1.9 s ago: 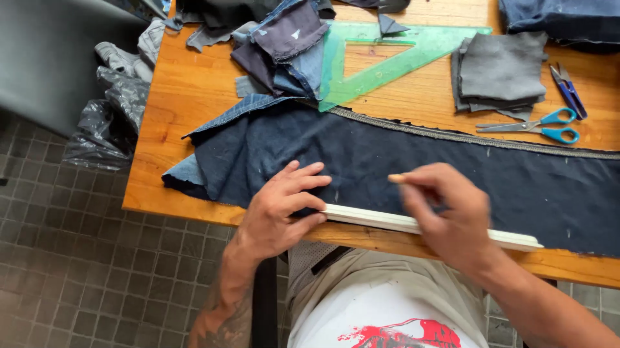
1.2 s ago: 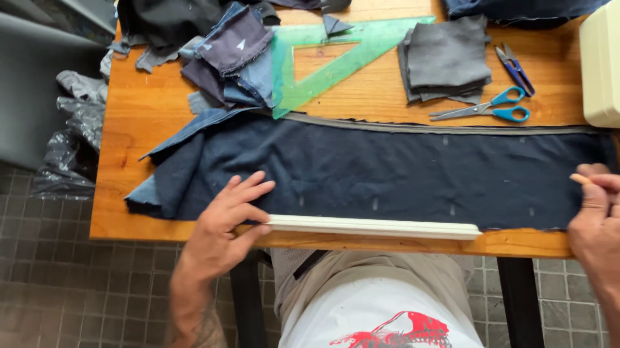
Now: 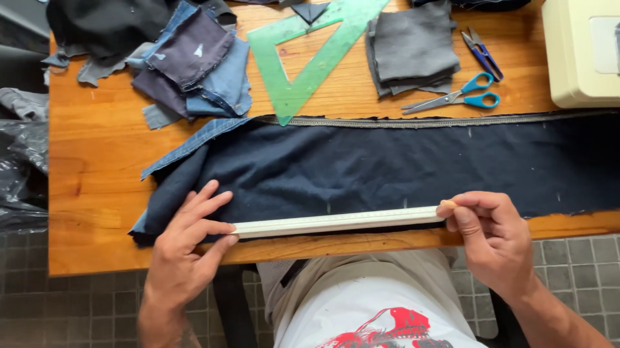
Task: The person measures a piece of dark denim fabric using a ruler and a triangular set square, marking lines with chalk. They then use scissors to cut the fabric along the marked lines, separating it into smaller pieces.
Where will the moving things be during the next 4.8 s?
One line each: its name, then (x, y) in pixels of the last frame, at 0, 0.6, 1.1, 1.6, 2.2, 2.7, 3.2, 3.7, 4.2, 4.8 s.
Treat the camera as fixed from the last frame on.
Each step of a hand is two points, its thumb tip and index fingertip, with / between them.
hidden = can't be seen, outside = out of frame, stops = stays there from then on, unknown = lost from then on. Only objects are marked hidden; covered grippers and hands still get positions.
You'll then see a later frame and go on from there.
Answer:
white triangular scale ruler: (337, 222) (320, 223) (315, 224) (307, 223) (298, 223) (277, 224) (270, 223) (266, 224) (254, 222) (256, 222)
small peach chalk piece: (448, 205) (433, 215) (429, 213) (422, 217) (413, 220) (391, 220) (384, 221) (317, 207) (244, 216) (245, 211)
left hand: (235, 235)/(234, 234) (214, 230)/(214, 227) (208, 232)/(205, 227) (202, 231)/(202, 225) (196, 231)/(194, 227) (175, 231)/(173, 227) (166, 230)/(165, 229) stops
right hand: (459, 211)/(458, 205) (445, 223)/(445, 214) (441, 221)/(440, 213) (435, 225)/(433, 217) (427, 229)/(424, 220) (403, 228)/(399, 218) (396, 227)/(390, 218) (334, 217)/(326, 198) (251, 216)/(247, 216) (250, 210)/(253, 211)

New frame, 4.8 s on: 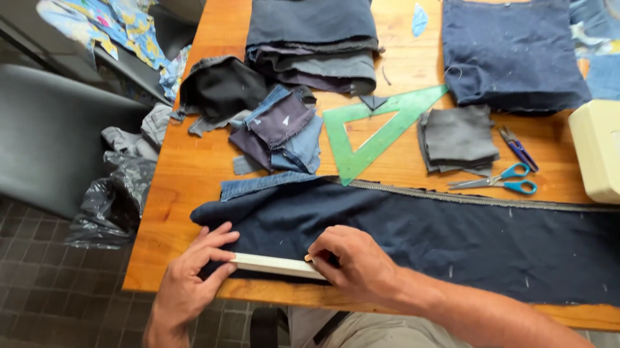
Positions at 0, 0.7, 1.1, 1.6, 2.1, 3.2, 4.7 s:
white triangular scale ruler: (312, 270) (310, 269) (311, 269) (311, 269) (314, 270) (249, 264) (332, 271)
small peach chalk piece: (309, 257) (310, 252) (309, 251) (310, 251) (308, 253) (244, 252) (402, 219)
right hand: (313, 257)/(315, 258) (317, 253)/(314, 253) (316, 251)/(315, 252) (316, 251)/(316, 252) (316, 255)/(313, 254) (251, 252)/(254, 251) (410, 227)/(406, 216)

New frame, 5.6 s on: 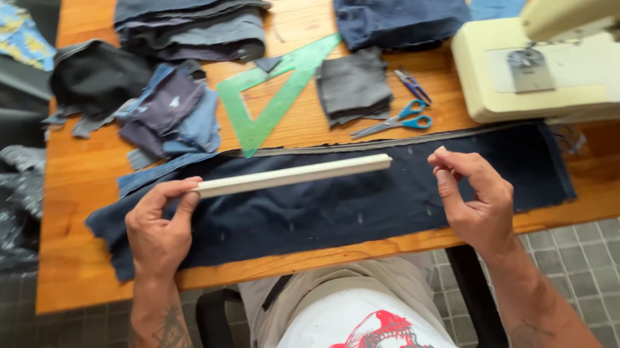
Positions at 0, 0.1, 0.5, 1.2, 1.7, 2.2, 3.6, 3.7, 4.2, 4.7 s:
white triangular scale ruler: (294, 175) (319, 185) (340, 199) (297, 183) (315, 176) (313, 179) (315, 180) (316, 180) (312, 175) (318, 175)
small peach chalk piece: (441, 152) (462, 148) (446, 160) (431, 154) (413, 145) (412, 147) (410, 150) (411, 150) (416, 147) (426, 141)
left hand: (194, 189)/(196, 184) (222, 192)/(224, 187) (246, 203)/(251, 199) (209, 199)/(210, 194) (224, 193)/(228, 187) (224, 195)/(225, 188) (226, 195)/(228, 185) (225, 195)/(227, 186) (330, 240)/(308, 188) (345, 232)/(315, 179)
right hand: (442, 170)/(438, 156) (459, 172)/(462, 150) (448, 187)/(444, 164) (438, 188)/(432, 157) (410, 170)/(411, 149) (406, 168)/(408, 152) (407, 170)/(406, 157) (408, 170)/(407, 157) (418, 162)/(414, 153) (429, 160)/(425, 142)

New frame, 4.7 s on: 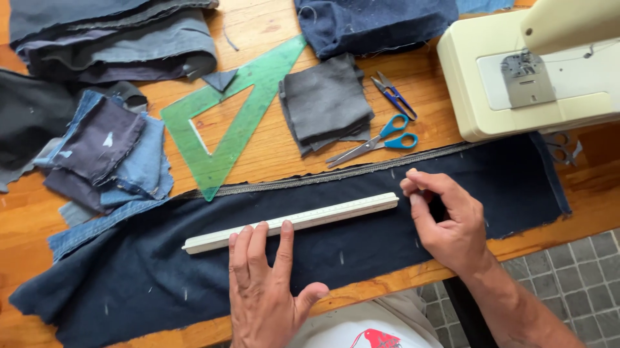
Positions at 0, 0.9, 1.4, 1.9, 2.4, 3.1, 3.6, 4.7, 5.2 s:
white triangular scale ruler: (292, 223) (312, 206) (320, 202) (327, 201) (331, 199) (341, 198) (340, 199) (340, 198) (329, 206)
small peach chalk piece: (412, 172) (418, 167) (421, 165) (430, 164) (434, 163) (324, 185) (321, 192) (320, 190) (309, 189)
left hand: (327, 292)/(289, 226) (357, 276)/(312, 208) (370, 274)/(325, 205) (368, 269)/(320, 205) (366, 264)/(320, 203) (364, 259)/(320, 204) (365, 258)/(308, 205) (364, 255)/(309, 204) (340, 263)/(293, 212)
right hand: (416, 193)/(412, 175) (417, 184)/(416, 170) (422, 180)/(420, 167) (429, 181)/(429, 166) (433, 180)/(433, 165) (334, 188)/(329, 184) (327, 191)/(323, 192) (328, 191)/(322, 189) (323, 188)/(313, 184)

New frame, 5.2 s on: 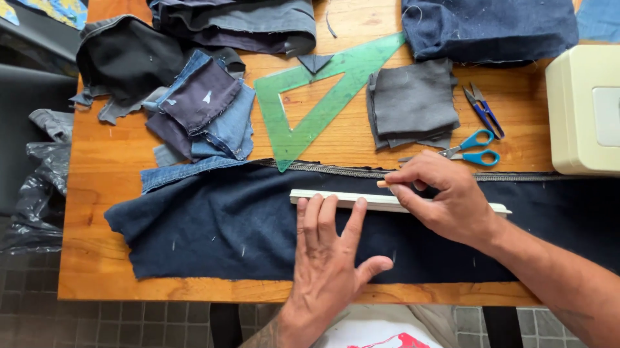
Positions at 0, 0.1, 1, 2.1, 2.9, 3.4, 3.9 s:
white triangular scale ruler: (397, 204) (394, 204) (333, 201) (322, 195) (327, 195) stops
small peach chalk piece: (382, 184) (379, 182) (382, 163) (392, 150) (392, 151) (299, 185) (296, 188)
left hand: (394, 261)/(362, 201) (390, 263)/(359, 202) (323, 263)/(299, 203) (315, 259)/(292, 200) (320, 259)/(297, 199) (321, 255)/(297, 199) (322, 253)/(303, 205)
right hand: (396, 186)/(387, 180) (392, 184)/(385, 179) (394, 167)/(389, 160) (406, 156)/(403, 147) (403, 154)/(401, 148) (308, 185)/(302, 185) (301, 187)/(300, 186)

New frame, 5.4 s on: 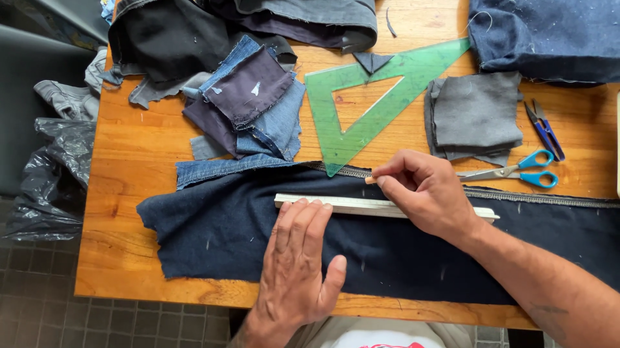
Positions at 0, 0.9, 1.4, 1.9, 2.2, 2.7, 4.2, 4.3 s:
white triangular scale ruler: (386, 209) (371, 210) (374, 207) (372, 213) (391, 240) (391, 240) (343, 249) (342, 246)
long dark denim strip: (412, 246) (412, 246) (412, 246) (412, 246) (412, 246) (422, 248) (433, 264) (436, 266)
small peach chalk piece: (370, 180) (282, 186) (281, 191) (283, 178) (393, 216) (472, 273) (352, 269) (351, 270)
left hand: (344, 260)/(329, 207) (384, 277)/(332, 208) (384, 279)/(333, 209) (382, 279)/(333, 210) (283, 240)/(262, 208) (299, 257)/(279, 210) (246, 236)/(243, 228) (246, 233)/(243, 228)
right hand: (382, 178)/(377, 181) (296, 184)/(286, 186) (289, 191)/(283, 191) (295, 180)/(287, 175) (407, 223)/(401, 213) (487, 275)/(473, 266) (368, 272)/(353, 268) (369, 274)/(352, 269)

